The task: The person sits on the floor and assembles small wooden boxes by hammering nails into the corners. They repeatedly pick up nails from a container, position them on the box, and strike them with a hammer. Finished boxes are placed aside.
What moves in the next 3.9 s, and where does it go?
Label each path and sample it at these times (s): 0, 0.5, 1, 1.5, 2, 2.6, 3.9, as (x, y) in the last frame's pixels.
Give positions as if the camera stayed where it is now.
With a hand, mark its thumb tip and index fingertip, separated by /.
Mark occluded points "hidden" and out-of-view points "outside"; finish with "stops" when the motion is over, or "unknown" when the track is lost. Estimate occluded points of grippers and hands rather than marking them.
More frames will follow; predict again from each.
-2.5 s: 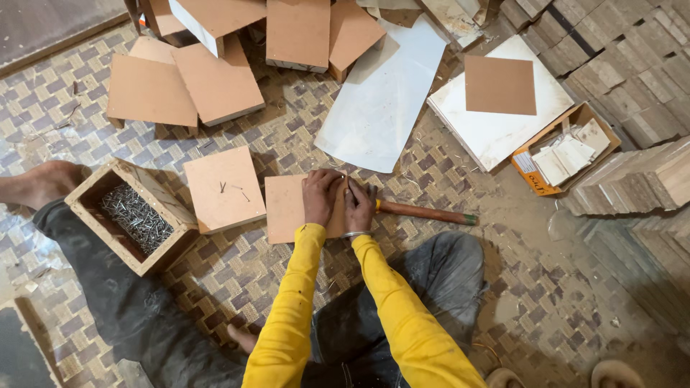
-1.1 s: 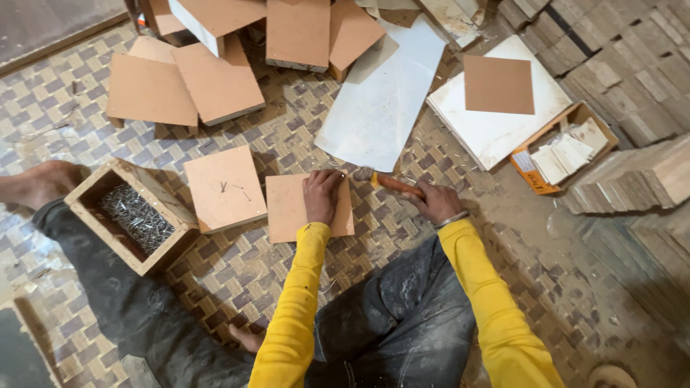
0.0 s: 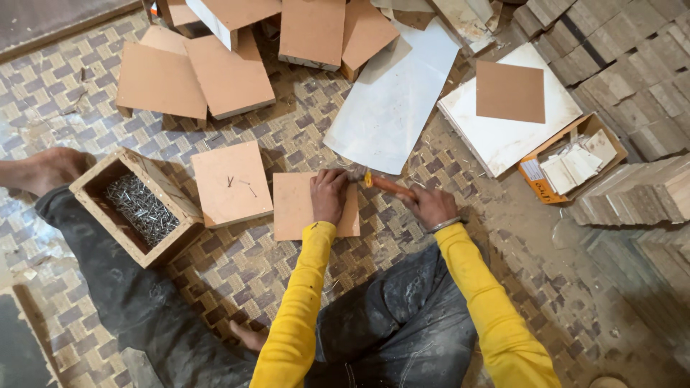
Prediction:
hammer with wooden handle: (397, 190) (404, 185) (397, 189) (399, 176) (405, 157) (413, 191) hidden
small wooden box with tan top: (315, 205) (317, 205) (317, 205) (319, 204) (321, 201) (320, 199) (327, 183)
left hand: (346, 181)/(348, 172) (351, 180)/(351, 174) (342, 183)/(343, 164) (340, 187)/(337, 161) (341, 183)/(337, 157) (342, 183)/(344, 161) (304, 180)/(299, 172)
right hand: (399, 198)/(413, 201) (407, 192)/(414, 194) (401, 199)/(411, 196) (400, 188)/(421, 191) (414, 172)/(412, 172) (410, 189)/(426, 182) (299, 176)/(296, 172)

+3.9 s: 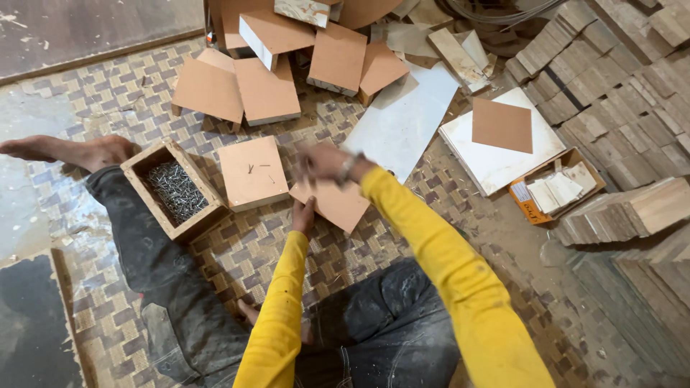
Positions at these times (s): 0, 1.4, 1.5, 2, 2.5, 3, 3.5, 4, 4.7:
small wooden box with tan top: (334, 194) (343, 207) (343, 207) (334, 200) (334, 193) (334, 143) (302, 27) stops
thin brown square panel: (502, 125) (502, 125) (502, 125) (502, 125) (502, 125) (502, 125) (502, 125) (500, 134) (479, 164)
left hand: (314, 188)/(311, 182) (318, 194)/(317, 195) (321, 212)/(321, 216) (304, 198)/(306, 200) (315, 193)/(311, 194) (307, 156)/(300, 147) (283, 171)/(261, 150) (279, 191)/(262, 171) (289, 199)/(271, 165)
right hand: (312, 178)/(310, 176) (366, 210)/(372, 196) (367, 211)/(371, 196) (345, 233)/(357, 200) (355, 219)/(362, 202) (385, 202)/(387, 196) (427, 187)/(444, 172) (445, 161)/(472, 134) (480, 197)/(485, 192)

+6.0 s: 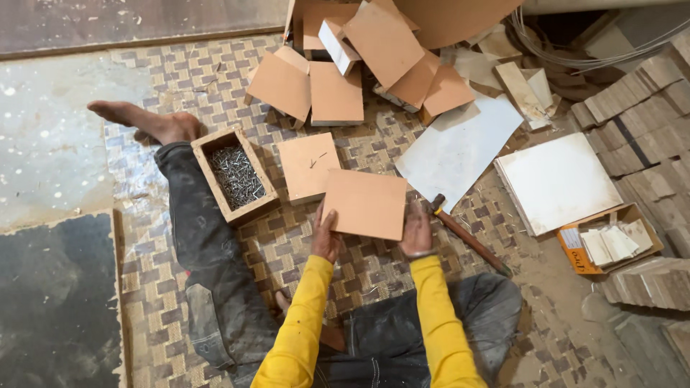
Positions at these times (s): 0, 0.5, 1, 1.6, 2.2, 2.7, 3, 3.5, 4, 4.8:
hammer with wooden handle: (465, 234) (465, 234) (465, 234) (465, 234) (465, 234) (465, 234) (465, 234) (460, 232) (456, 222) (423, 231)
small wooden box with tan top: (383, 44) (383, 44) (383, 44) (383, 44) (380, 39) (391, 162) (382, 199) (395, 199) stops
thin brown square panel: (364, 205) (399, 222) (370, 175) (448, 118) (507, 122) stops
small metal nail: (322, 155) (322, 155) (322, 155) (322, 155) (322, 155) (322, 155) (322, 155) hidden hidden (373, 221)
left hand: (335, 209)/(329, 196) (337, 190)/(336, 170) (312, 188)/(313, 184) (308, 186)/(305, 182) (317, 192)/(307, 184) (334, 185)/(323, 173) (314, 174)/(311, 162) (331, 160)/(329, 156) (379, 231)/(378, 226) (363, 223)/(366, 218)
right hand: (417, 204)/(410, 196) (420, 227)/(422, 219) (388, 194)/(395, 187) (441, 160)/(435, 155) (383, 67)/(429, 25) (410, 188)/(413, 178) (392, 211)/(402, 201) (458, 238)/(460, 222) (454, 221)/(458, 218) (406, 237)/(421, 241)

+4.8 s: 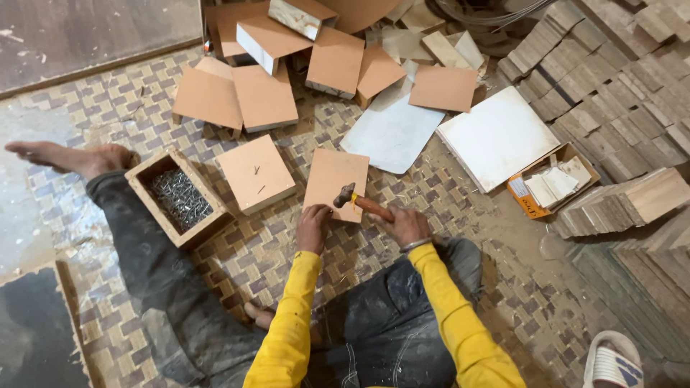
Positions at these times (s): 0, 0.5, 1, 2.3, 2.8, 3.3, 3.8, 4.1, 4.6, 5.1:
hammer with wooden handle: (378, 210) (371, 212) (374, 211) (374, 214) (384, 211) (380, 213) (386, 218) (421, 194) stops
small wooden box with tan top: (335, 185) (335, 185) (335, 185) (335, 185) (333, 183) (335, 184) (336, 183) (350, 220) (340, 236) (348, 187)
left hand: (328, 216)/(330, 210) (328, 214)/(330, 208) (330, 217)/(332, 209) (333, 213)/(335, 206) (321, 201)/(321, 189) (322, 201)/(317, 188) (319, 200)/(308, 191) (360, 253)/(362, 258) (336, 211)/(334, 214) (256, 184)/(254, 180)
right hand: (373, 219)/(389, 220) (369, 221)/(384, 217) (373, 220)/(388, 221) (371, 218)/(387, 216) (370, 215)/(384, 209) (364, 217)/(372, 213) (383, 225)/(390, 211) (429, 210)/(437, 193) (364, 206)/(376, 195) (344, 203)/(370, 176)

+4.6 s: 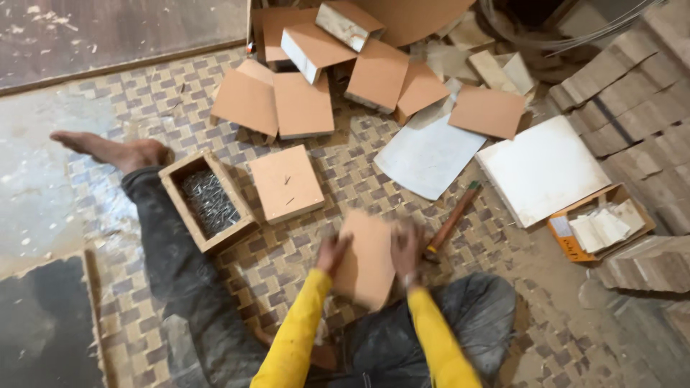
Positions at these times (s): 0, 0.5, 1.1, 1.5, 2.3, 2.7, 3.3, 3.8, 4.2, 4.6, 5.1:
hammer with wooden handle: (452, 220) (452, 220) (446, 228) (463, 246) (469, 237) (433, 235) (421, 250) (419, 253) (423, 249) (420, 247) (417, 245)
small wooden box with tan top: (364, 259) (376, 205) (370, 211) stops
small metal nail: (290, 200) (290, 200) hidden hidden (356, 239) (364, 240) (365, 238) (367, 239) hidden hidden hidden
left hand: (359, 227)/(356, 229) (282, 191)/(280, 187) (296, 205)/(295, 203) (290, 216)/(291, 211) (351, 239)/(350, 233) (361, 243)/(362, 238) (362, 245)/(362, 238) (364, 246)/(364, 237) (364, 245)/(365, 236) (355, 239)/(359, 224) (349, 234)/(352, 212)
right hand: (389, 226)/(403, 215) (368, 219)/(398, 194) (455, 226)/(447, 209) (471, 249)/(470, 232) (467, 245)/(477, 239) (431, 247)/(443, 244) (418, 260)/(431, 255) (418, 264)/(432, 259) (419, 257)/(431, 254) (418, 258)/(430, 256) (416, 256)/(424, 252)

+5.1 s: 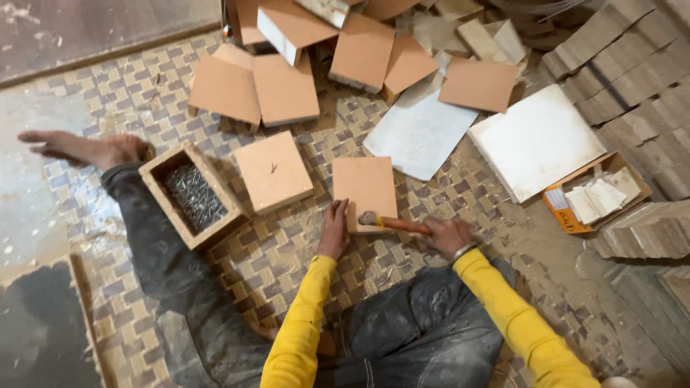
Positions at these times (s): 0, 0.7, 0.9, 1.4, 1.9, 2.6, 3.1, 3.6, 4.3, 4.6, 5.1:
hammer with wooden handle: (413, 226) (443, 223) (448, 226) (430, 239) (435, 244) (440, 233) (437, 236) (436, 241) (427, 235) (405, 211) (403, 217)
small wooden box with tan top: (364, 194) (367, 198) (370, 197) (450, 143) (485, 145) stops
small wooden box with tan top: (286, 87) (286, 87) (286, 87) (286, 87) (296, 85) (364, 176) stops
left hand: (344, 221)/(346, 198) (351, 215)/(333, 206) (353, 210)/(353, 209) (377, 143)/(358, 132) (290, 91)/(284, 98) (295, 193)/(295, 186) (205, 199)/(206, 201) (340, 200)/(340, 196) (355, 209)/(353, 189) (355, 211)/(351, 184) (356, 212)/(350, 201)
right hand: (413, 238)/(421, 233) (442, 231)/(456, 222) (449, 236)/(457, 221) (436, 247)/(436, 227) (435, 252)/(439, 230) (428, 243)/(426, 223) (425, 242)/(422, 222) (423, 248)/(420, 227) (415, 235)/(418, 229) (397, 215)/(406, 213) (400, 221)/(406, 216)

